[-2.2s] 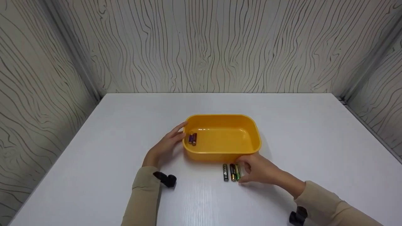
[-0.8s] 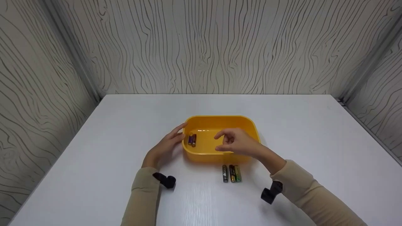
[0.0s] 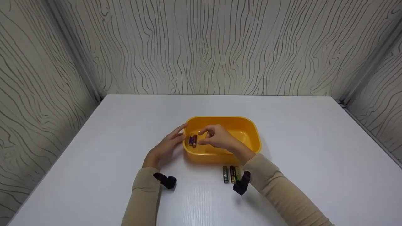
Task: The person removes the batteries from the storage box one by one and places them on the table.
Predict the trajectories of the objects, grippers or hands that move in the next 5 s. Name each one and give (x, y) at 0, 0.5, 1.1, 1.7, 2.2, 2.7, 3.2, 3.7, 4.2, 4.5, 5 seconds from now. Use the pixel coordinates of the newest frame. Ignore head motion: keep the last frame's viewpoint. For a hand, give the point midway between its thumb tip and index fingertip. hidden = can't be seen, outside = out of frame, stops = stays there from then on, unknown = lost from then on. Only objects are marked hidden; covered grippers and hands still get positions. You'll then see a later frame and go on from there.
red battery: (195, 141) (195, 141) (194, 139) (195, 140) (195, 137) (196, 134) (198, 131) (205, 130) (209, 133) (213, 137) (220, 143)
right hand: (203, 144) (202, 144) (199, 145) (198, 147) (197, 147) (199, 142) (200, 139) (207, 138) (212, 140) (215, 146) (222, 151)

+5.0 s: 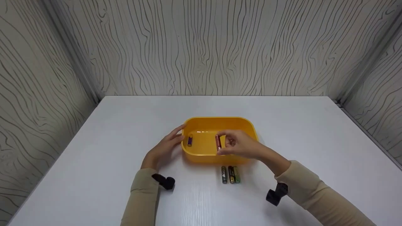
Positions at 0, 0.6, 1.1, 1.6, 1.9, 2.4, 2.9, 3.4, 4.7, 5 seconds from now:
red battery: (219, 143) (233, 153) (239, 160) (242, 170) (243, 173) (242, 173) stops
right hand: (221, 152) (235, 162) (241, 168) (244, 178) (246, 181) (244, 181) (243, 182) (242, 182) (231, 173) (226, 170)

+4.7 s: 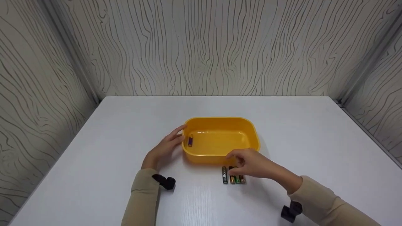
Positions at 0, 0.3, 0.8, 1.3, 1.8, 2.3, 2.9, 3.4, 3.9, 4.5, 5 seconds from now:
blue and yellow battery: (190, 141) (190, 141) (190, 141) (190, 141) (190, 141) (190, 141) (190, 141) (191, 140) (191, 141) (194, 134) (196, 132)
right hand: (232, 173) (226, 170) (220, 162) (211, 151) (206, 148) (199, 147) (197, 146) (196, 147) (196, 148) (198, 142) (201, 139)

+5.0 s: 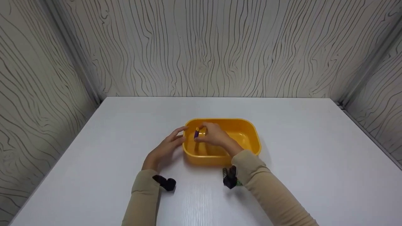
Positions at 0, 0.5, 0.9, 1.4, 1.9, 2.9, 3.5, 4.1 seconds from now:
blue and yellow battery: (197, 133) (202, 132) (209, 133) (222, 136) (233, 141) (251, 160) (252, 172) (249, 175)
right hand: (201, 140) (206, 140) (213, 141) (226, 144) (237, 149) (255, 168) (256, 179) (253, 182)

